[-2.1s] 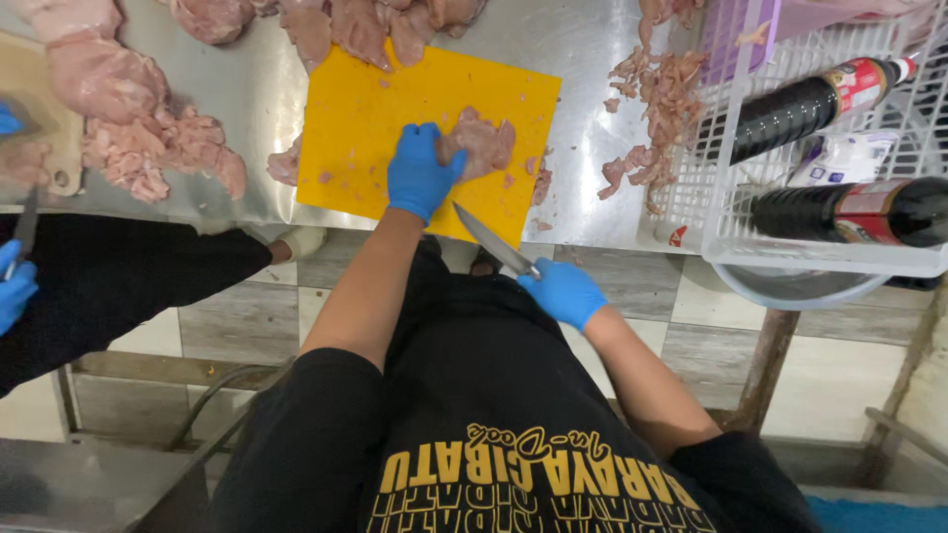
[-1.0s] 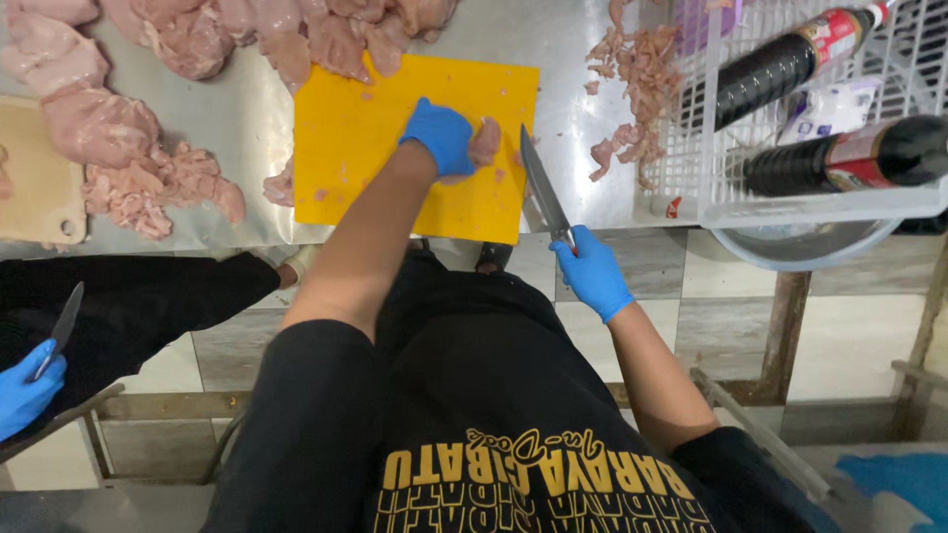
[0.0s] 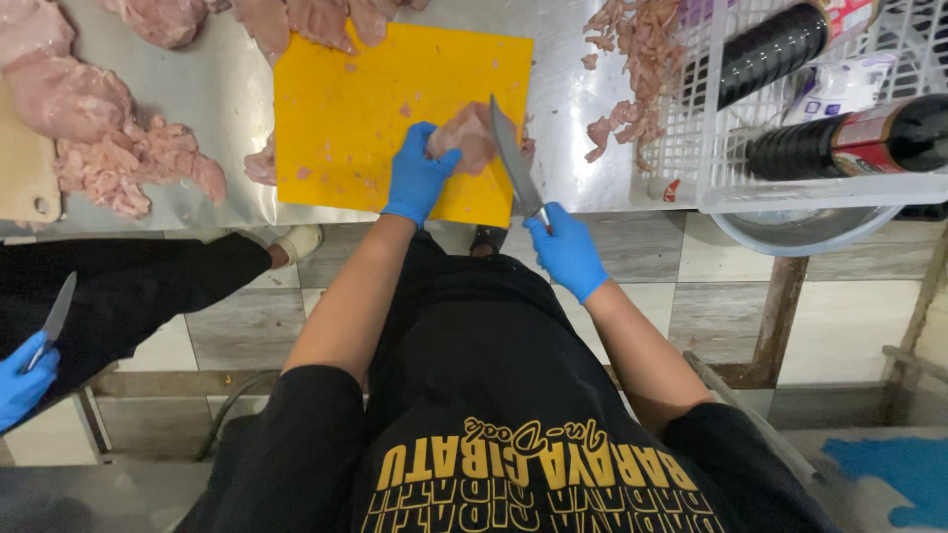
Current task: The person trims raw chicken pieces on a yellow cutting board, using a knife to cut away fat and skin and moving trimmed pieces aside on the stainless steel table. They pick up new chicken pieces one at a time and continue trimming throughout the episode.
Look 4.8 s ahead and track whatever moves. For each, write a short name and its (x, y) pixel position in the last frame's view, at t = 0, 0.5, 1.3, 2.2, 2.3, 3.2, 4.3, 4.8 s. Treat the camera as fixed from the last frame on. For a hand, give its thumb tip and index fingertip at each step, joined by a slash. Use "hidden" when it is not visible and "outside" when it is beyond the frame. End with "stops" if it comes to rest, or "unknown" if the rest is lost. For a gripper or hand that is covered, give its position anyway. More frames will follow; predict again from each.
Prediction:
kitchen knife: (518, 170) (490, 175) (482, 183) (523, 242) (526, 236) (530, 113) (544, 120) (539, 118)
small chicken scrap: hidden hidden hidden (442, 155) (412, 147) (351, 146) hidden hidden
left hand: (452, 156)/(436, 141) (449, 125)/(443, 131) (452, 138)/(444, 141) (441, 155)/(435, 145) (416, 137)/(407, 133) (347, 130)/(368, 136) (356, 151)/(364, 153) (353, 154)/(357, 156)
right hand: (528, 225)/(536, 227) (498, 226)/(508, 230) (489, 226)/(499, 225) (550, 273)/(564, 270) (551, 269)/(567, 268) (538, 147)/(571, 160) (547, 145)/(559, 166) (537, 147)/(551, 164)

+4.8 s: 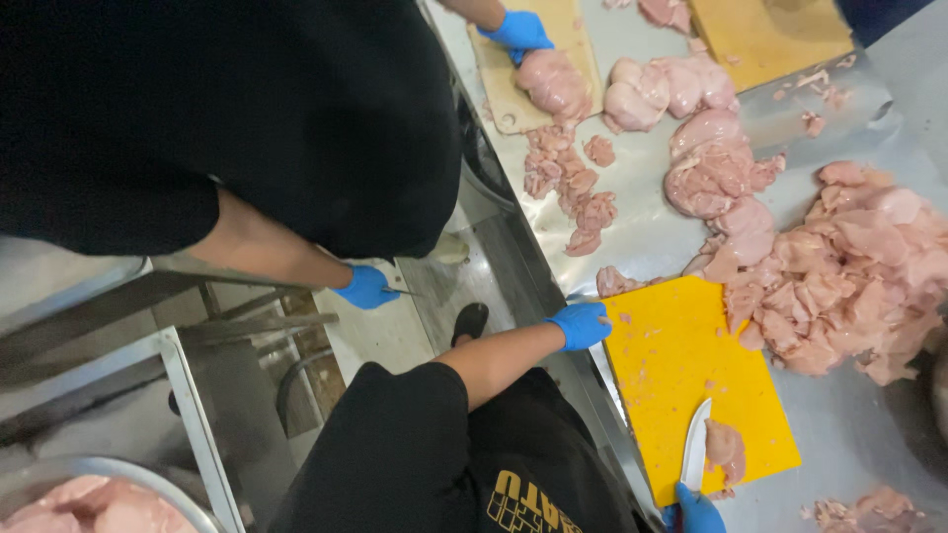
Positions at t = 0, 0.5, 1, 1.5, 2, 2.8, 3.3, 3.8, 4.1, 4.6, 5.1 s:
kitchen knife: (693, 456) (691, 453) (700, 465) (698, 464) (695, 464) (660, 498) (655, 519) (663, 486) (645, 432) (645, 367) (637, 441)
small raw chicken piece: (724, 450) (724, 450) (724, 450) (724, 450) (724, 450) (724, 450) (724, 447) (688, 412) (679, 412) (683, 407) (678, 395)
left hand: (616, 325)/(607, 322) (614, 322)/(604, 321) (616, 328)/(608, 321) (614, 329)/(606, 321) (611, 331)/(604, 322) (707, 408)/(697, 392) (669, 412)/(689, 412) (650, 374)/(647, 360) (638, 381)/(633, 369) (647, 377)/(635, 366) (642, 343)/(638, 340)
right hand: (671, 465)/(659, 481) (674, 462)/(666, 471) (682, 482)/(671, 503) (681, 482)/(671, 502) (677, 477)/(667, 499) (634, 517)/(623, 525) outside (635, 523)/(636, 517) (628, 478)/(637, 476) (626, 417)/(629, 414) (623, 487)/(632, 489)

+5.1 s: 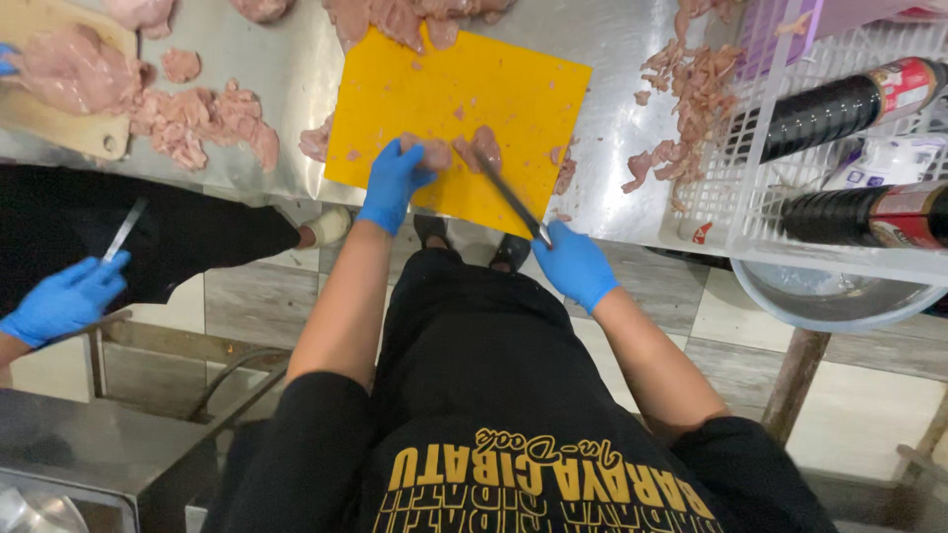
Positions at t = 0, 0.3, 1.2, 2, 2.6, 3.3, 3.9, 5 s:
kitchen knife: (512, 201) (544, 112) (670, 231) (596, 244) (596, 219) (515, 188) (544, 187) (542, 85)
small raw chicken piece: (456, 151) (468, 150) outside hidden hidden hidden hidden hidden
large raw chicken breast: outside outside outside outside (450, 55) (523, 125) (535, 118) (546, 98)
left hand: (419, 140)/(421, 139) (436, 124)/(442, 119) outside outside (436, 17)/(438, 5) (470, 169)/(467, 173) (517, 138)/(500, 125) (496, 149)/(477, 131)
right hand: (536, 242)/(550, 232) (537, 170)/(542, 160) (645, 269)/(636, 274) (574, 277)/(577, 285) (590, 258)/(586, 261) (537, 236)/(547, 229) (549, 228)/(560, 222) (561, 132)/(577, 110)

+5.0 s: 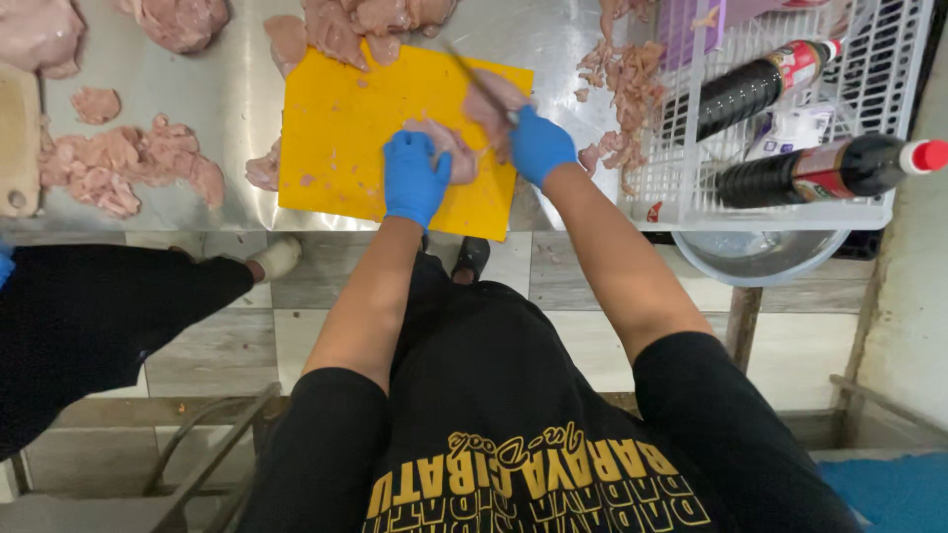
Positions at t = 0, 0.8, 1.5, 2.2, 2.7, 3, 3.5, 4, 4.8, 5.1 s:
kitchen knife: (484, 92) (533, 212) (499, 184) (544, 149) (542, 169) (501, 179) (480, 153) (456, 145) (466, 224) (495, 233)
large raw chicken breast: (492, 104) (590, 114) stops
raw chicken breast portion: (446, 151) (448, 167) (467, 134) (486, 144) (483, 154) (490, 153) (491, 157) (485, 162) (467, 163) (464, 160)
left hand: (448, 158)/(427, 142) (444, 167)/(438, 153) (424, 134)/(413, 147) (481, 150)/(471, 138) (438, 138)/(416, 109) (454, 125)/(445, 139) (457, 128)/(448, 141) (453, 135)/(445, 144) (428, 139)/(411, 140) (417, 151)/(405, 154)
right hand: (509, 135)/(520, 112) (539, 257)/(547, 258) (509, 232)/(511, 234) (550, 199)/(550, 197) (550, 213)/(551, 220) (516, 229)/(522, 236) (482, 200)/(490, 198) (466, 199)/(475, 201) (490, 265)/(501, 258) (520, 269)/(530, 277)

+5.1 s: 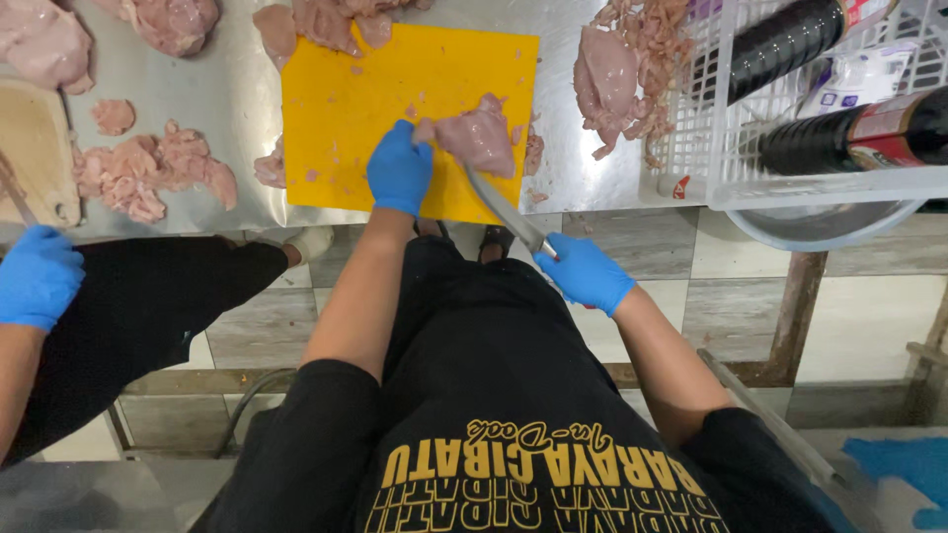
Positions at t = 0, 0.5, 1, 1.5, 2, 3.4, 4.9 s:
kitchen knife: (508, 216) (506, 170) (479, 122) (482, 128) (493, 164) (520, 214) (572, 199)
raw chicken breast portion: (477, 138) (481, 134) (493, 128) (497, 127) (500, 137) (475, 136) (481, 101)
left hand: (426, 132)/(415, 136) (448, 109)/(437, 124) (461, 123)/(455, 131) (462, 126)/(456, 137) (463, 128)/(455, 137) (418, 129)/(412, 127) (469, 121)/(456, 123)
right hand: (535, 254)/(547, 260) (518, 223)/(526, 225) (496, 171)/(511, 163) (498, 175)/(511, 169) (501, 217)/(518, 208) (544, 256)/(555, 254) (565, 252)/(572, 256)

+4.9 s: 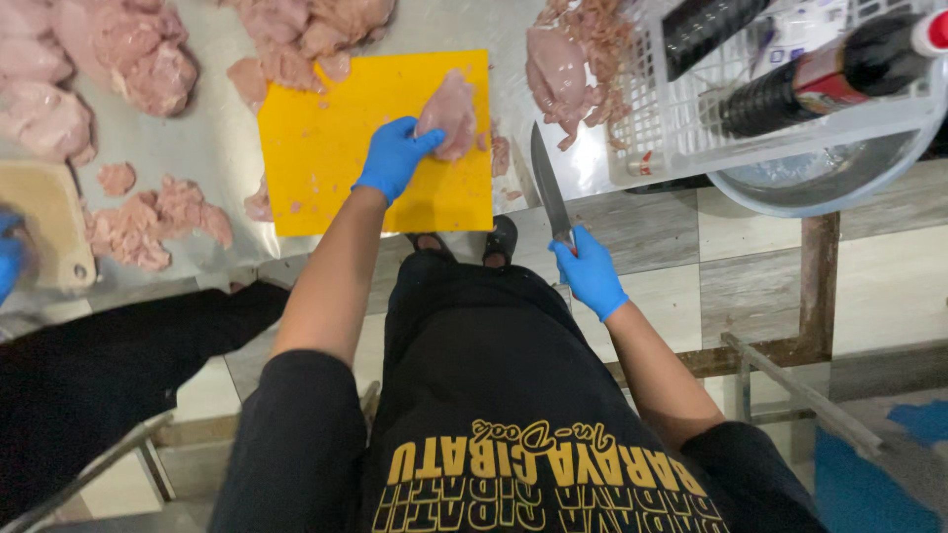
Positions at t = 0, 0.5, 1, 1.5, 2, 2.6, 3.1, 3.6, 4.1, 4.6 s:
kitchen knife: (551, 195) (465, 160) (448, 129) (461, 149) (456, 181) (473, 215) (499, 240) (511, 206) (527, 217) (468, 191)
raw chicken breast portion: (449, 116) (431, 126) (444, 126) (449, 126) (449, 134) (435, 134) (430, 128) (441, 131) (467, 135) (453, 149)
left hand: (440, 135)/(428, 140) (374, 125)/(371, 141) (428, 134)/(420, 143) (432, 144)/(425, 145) (428, 151)/(421, 152) (414, 136)/(409, 143) (356, 130)/(365, 124) (435, 117)/(430, 83) (447, 133)/(445, 119) (425, 145)/(417, 155)
right hand: (552, 247)/(561, 251) (485, 205)/(498, 207) (459, 172)/(473, 173) (475, 195)/(489, 190) (466, 216)/(481, 208) (501, 257)/(514, 250) (528, 267)/(544, 270) (529, 245)/(543, 243) (528, 264)/(535, 273) (468, 238)/(478, 250)

